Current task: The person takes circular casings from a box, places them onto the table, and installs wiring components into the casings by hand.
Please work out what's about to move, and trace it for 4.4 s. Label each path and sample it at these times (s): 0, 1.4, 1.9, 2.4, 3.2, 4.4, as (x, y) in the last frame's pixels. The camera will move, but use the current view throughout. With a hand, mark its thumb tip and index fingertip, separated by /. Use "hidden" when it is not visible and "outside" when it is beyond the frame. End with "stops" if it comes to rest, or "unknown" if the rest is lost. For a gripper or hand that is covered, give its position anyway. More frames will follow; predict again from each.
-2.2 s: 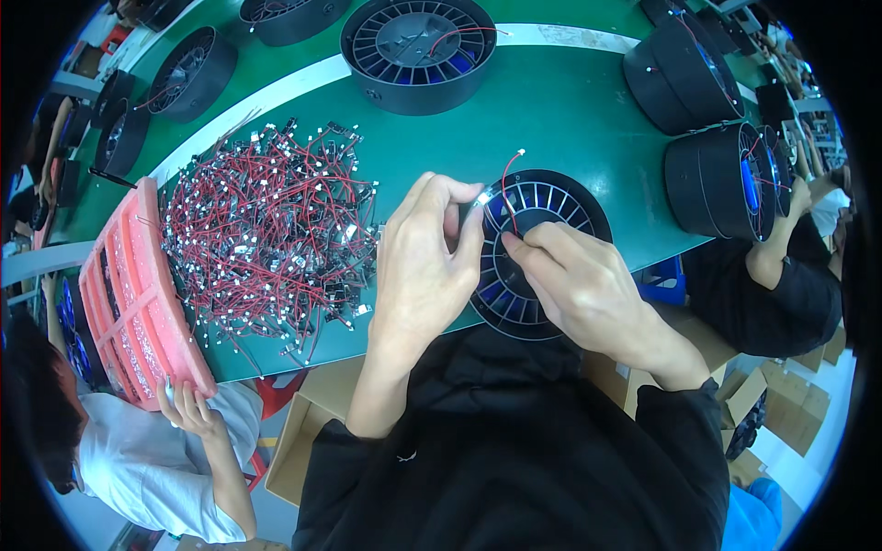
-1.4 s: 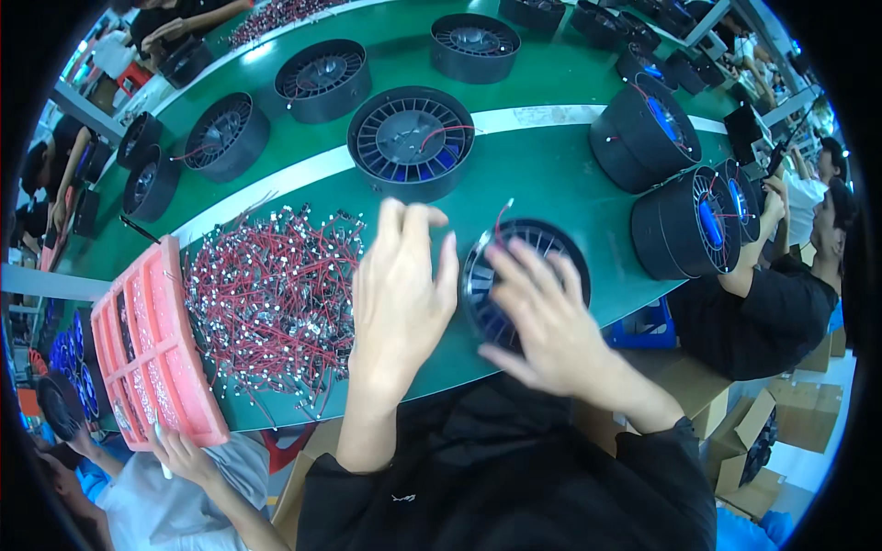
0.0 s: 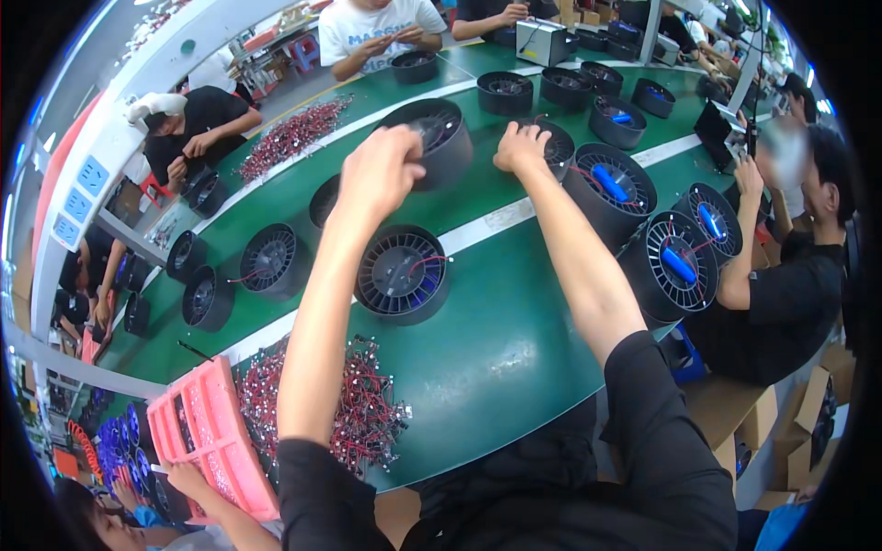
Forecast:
black round fan casing: (542, 149) (553, 164) stops
black round fan casing: (427, 142) (494, 365) (479, 379) (479, 379) (479, 379) (487, 377)
red wire with small connector board: hidden hidden (298, 343) (425, 418) (475, 385) (516, 375)
left hand: (417, 173)/(407, 157) (376, 370)/(373, 364) (313, 347)/(308, 348) (443, 434)/(449, 440) (467, 392)/(467, 375) (470, 334)/(457, 327)
right hand: (499, 153)/(515, 126) (476, 432)/(465, 412) (429, 420)/(428, 397) (429, 421)/(414, 412) (490, 395)/(486, 388) (533, 376)/(533, 371)

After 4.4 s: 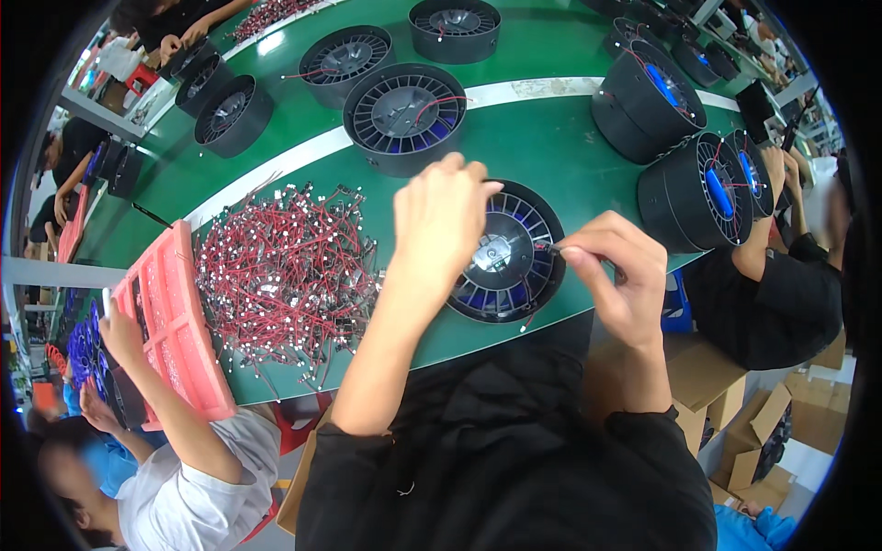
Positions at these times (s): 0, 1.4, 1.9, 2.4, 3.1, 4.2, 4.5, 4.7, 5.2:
black round fan casing: (499, 252) (540, 301) (537, 300) (536, 297) (545, 289) (553, 293) (566, 176) (567, 93) (564, 66)
black round fan casing: (455, 28) (455, 28) (455, 28) (455, 28) (455, 28) (455, 28) (455, 28) (455, 28) (570, 25)
red wire with small connector board: (547, 247) (512, 250) (508, 256) (512, 254) (512, 249) (515, 249) (524, 140) hidden hidden
left hand: (491, 193)/(476, 183) (499, 263)/(496, 247) (499, 267)/(503, 245) (501, 267)/(506, 247) (502, 261)/(503, 247) (503, 262)/(502, 243) (478, 139)/(464, 124) (481, 17)/(461, 15) (537, 34)/(547, 21)
right hand: (567, 252)/(569, 246) (528, 254)/(530, 250) (532, 260)/(529, 249) (545, 268)/(531, 249) (535, 292)/(523, 260) (514, 377)/(514, 301) (517, 243)/(521, 174) (510, 133)/(522, 82) (504, 102)/(529, 68)

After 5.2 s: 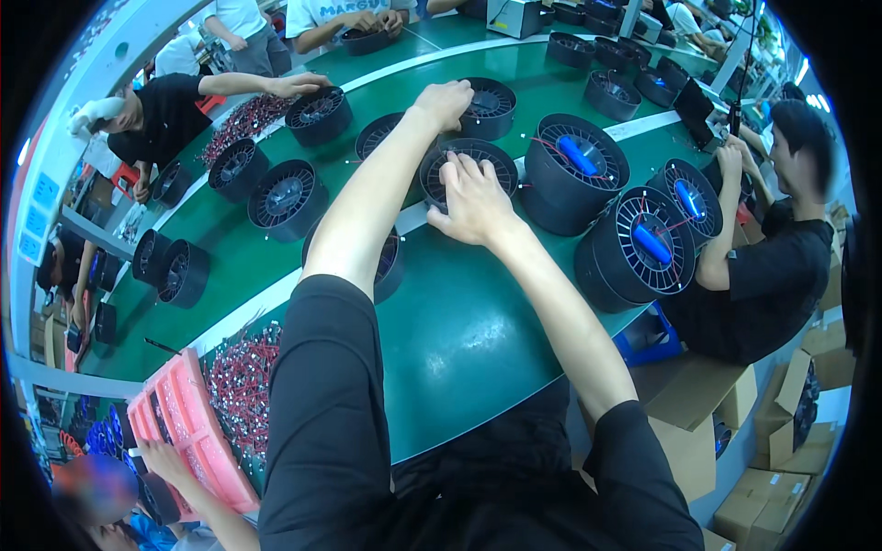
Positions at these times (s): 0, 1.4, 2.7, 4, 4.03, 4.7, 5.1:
black round fan casing: (469, 176) (478, 139) (478, 139) hidden hidden hidden hidden
black round fan casing: (482, 107) (415, 377) stops
black round fan casing: (384, 141) (408, 153) (474, 226) stops
red wire with small connector board: hidden hidden (296, 369) (330, 428) (333, 425) (336, 464) (402, 440)
red wire with small connector board: hidden hidden hidden (491, 460) (492, 461) (356, 367) (356, 367)
left hand: (457, 123)/(463, 107) (418, 419)/(405, 411) (296, 373)/(293, 367) (327, 439)/(319, 436) (329, 437)/(322, 433) (343, 465)/(326, 469) (386, 438)/(373, 425)
right hand: (434, 211)/(450, 169) (433, 165)/(427, 154) (448, 370)/(449, 360) (511, 463)/(506, 454) (511, 466)/(507, 456) (351, 468)/(331, 453) (411, 445)/(401, 440)

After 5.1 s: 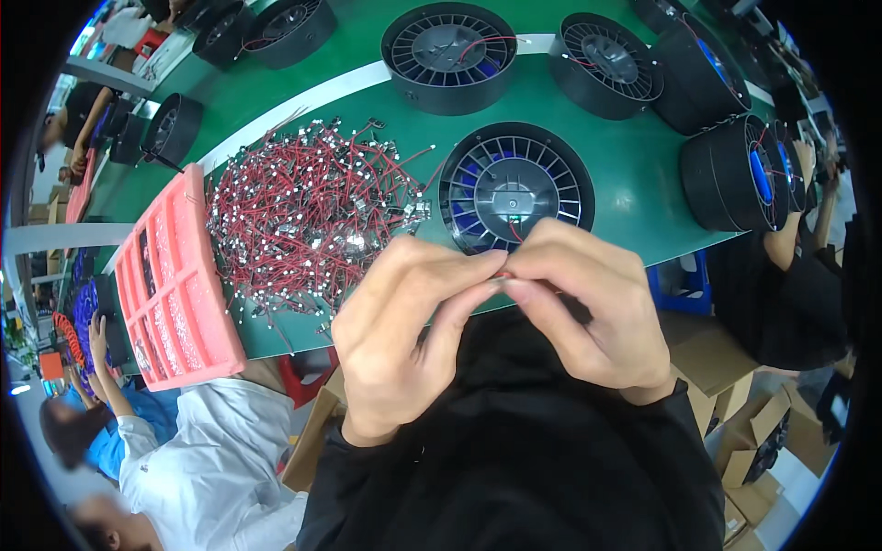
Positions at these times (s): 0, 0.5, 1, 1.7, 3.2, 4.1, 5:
black round fan casing: (515, 196) (515, 196) (515, 196) (515, 196) (551, 256) (549, 264) (554, 255)
red wire with small connector board: (503, 275) (526, 234) (534, 270) (549, 287) (496, 234) (500, 228) (501, 208)
left hand: (473, 271)/(472, 239) (519, 253)/(511, 219) (539, 284)/(512, 246) (530, 267)/(529, 254) (490, 260)/(480, 236) (490, 248)/(485, 227) (489, 222)/(485, 206)
right hand: (512, 287)/(504, 273) (549, 235)/(551, 221) (550, 287)/(552, 274) (557, 294)/(560, 276) (510, 233)/(511, 226) (531, 237)/(521, 220) (532, 331)/(527, 253)

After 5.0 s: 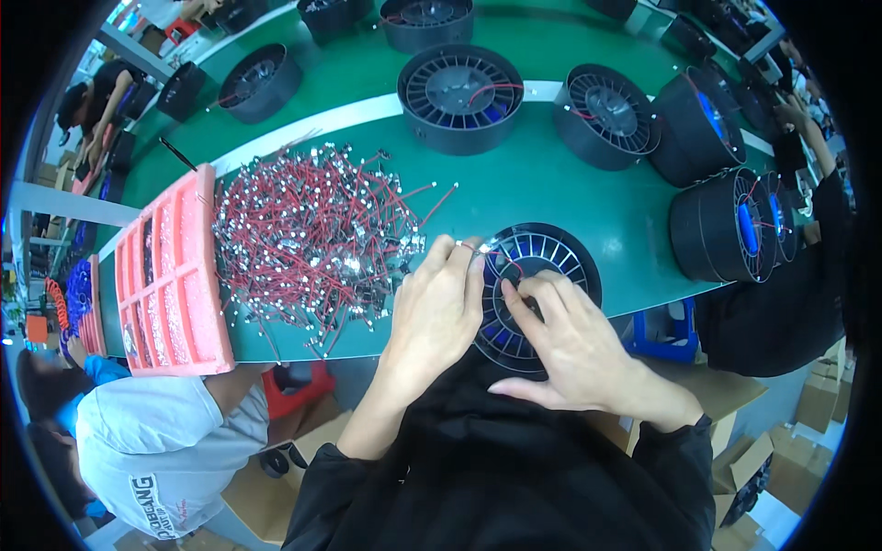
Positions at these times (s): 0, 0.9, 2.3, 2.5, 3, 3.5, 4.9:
black round fan casing: (535, 296) (597, 124) (595, 29) stops
black round fan casing: (460, 96) (460, 96) (516, 285) stops
red wire with small connector board: (489, 248) (541, 56) hidden hidden hidden hidden hidden
red wire with small connector board: (438, 207) (438, 207) (427, 221) (418, 219) (435, 227) (462, 232) (532, 252)
left hand: (477, 260)/(475, 244) (421, 91)/(388, 92) (451, 288)/(433, 290) (403, 271)/(385, 252) (399, 245)/(402, 230) (466, 246)/(465, 219) (525, 260)/(516, 256)
right hand: (508, 365)/(510, 293) (588, 215)/(604, 205) (448, 213)/(443, 203) (441, 218)/(444, 207) (465, 229)/(468, 219) (489, 241)/(489, 227) (536, 275)/(533, 253)

